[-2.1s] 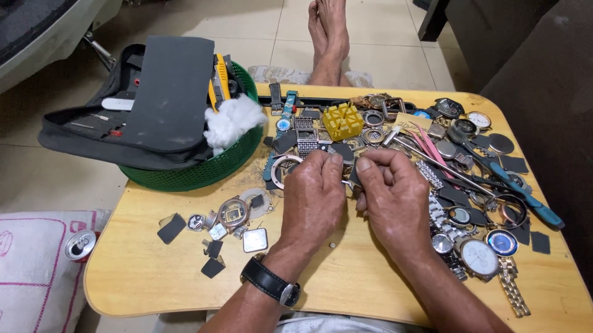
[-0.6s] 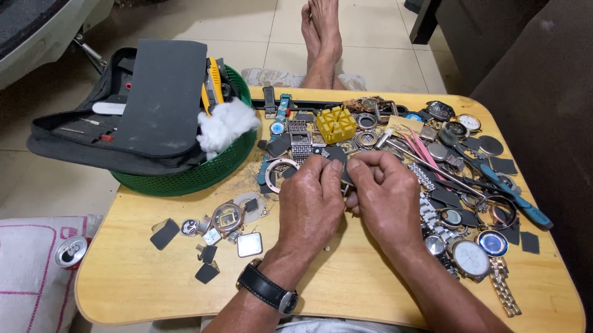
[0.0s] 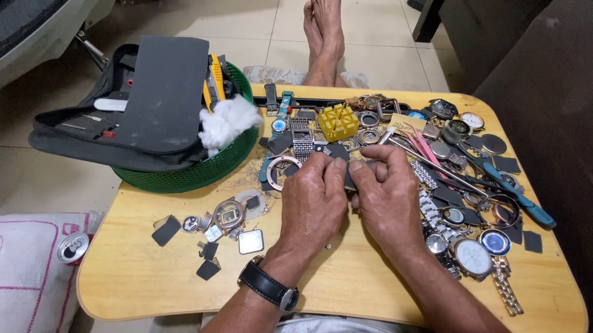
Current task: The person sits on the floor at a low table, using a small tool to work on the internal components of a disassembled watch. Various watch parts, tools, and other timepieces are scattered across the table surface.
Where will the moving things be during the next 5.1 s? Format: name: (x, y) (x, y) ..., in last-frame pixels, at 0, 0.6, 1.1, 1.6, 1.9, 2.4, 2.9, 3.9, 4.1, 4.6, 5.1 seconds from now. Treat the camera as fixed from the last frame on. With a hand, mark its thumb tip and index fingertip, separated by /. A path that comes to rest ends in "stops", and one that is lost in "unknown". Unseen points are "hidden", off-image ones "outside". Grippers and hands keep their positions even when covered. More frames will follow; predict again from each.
right hand: (360, 166)/(367, 152) (348, 170)/(353, 157) (354, 169)/(353, 160) (359, 163)/(358, 155) (358, 163)/(363, 154) (352, 167)/(356, 160) (356, 163)/(363, 150) (350, 167)/(360, 148) (355, 161)/(360, 152) (356, 163)/(359, 155) (353, 163)/(352, 160)

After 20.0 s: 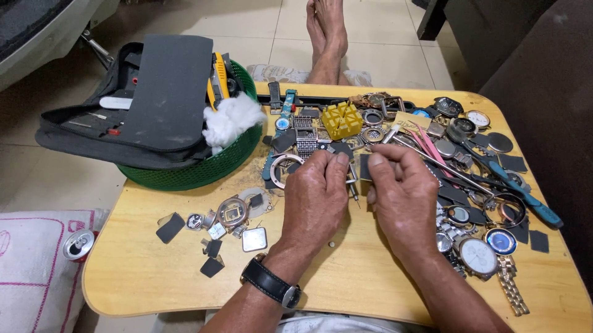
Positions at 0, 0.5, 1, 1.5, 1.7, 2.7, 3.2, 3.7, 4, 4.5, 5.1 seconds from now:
small dark sandpaper piece: (366, 167) (356, 169) (359, 169) (361, 171) (359, 170) (358, 171) (358, 172) (360, 171) (360, 168) (356, 169) (359, 178)
right hand: (379, 157)/(376, 149) (364, 160)/(361, 151) (366, 160)/(362, 150) (368, 160)/(364, 150) (369, 160)/(366, 150) (365, 162)/(363, 153) (367, 163)/(363, 156) (369, 161)/(364, 153) (370, 158)/(366, 151) (366, 160)/(361, 153) (364, 166)/(363, 156)

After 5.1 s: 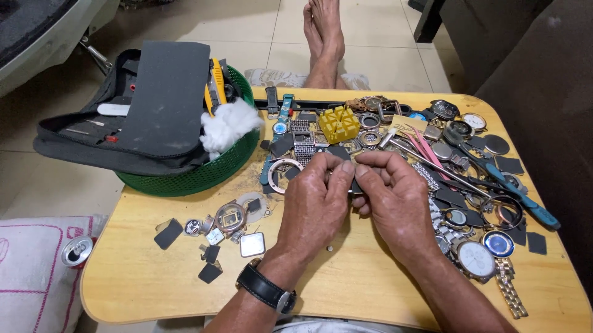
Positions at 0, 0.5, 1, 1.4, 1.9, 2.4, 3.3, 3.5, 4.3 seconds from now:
small dark sandpaper piece: (357, 183) (372, 171) (356, 179) (354, 179) (356, 177) (355, 175) (353, 181) (353, 182) (355, 178)
silver metal watch case: (350, 185) (358, 172) (346, 173) (347, 178) (351, 187) (349, 183) stops
left hand: (347, 164)/(351, 176) (343, 161)/(348, 171) (335, 163)/(344, 178) (337, 166)/(346, 183) (343, 170)/(352, 175) (337, 167)/(348, 178) stops
right hand: (362, 171)/(361, 161) (380, 160)/(383, 150) (364, 167)/(367, 159) (363, 167)/(365, 159) (364, 166)/(367, 159) (364, 162)/(364, 158) (362, 167)/(362, 163) stops

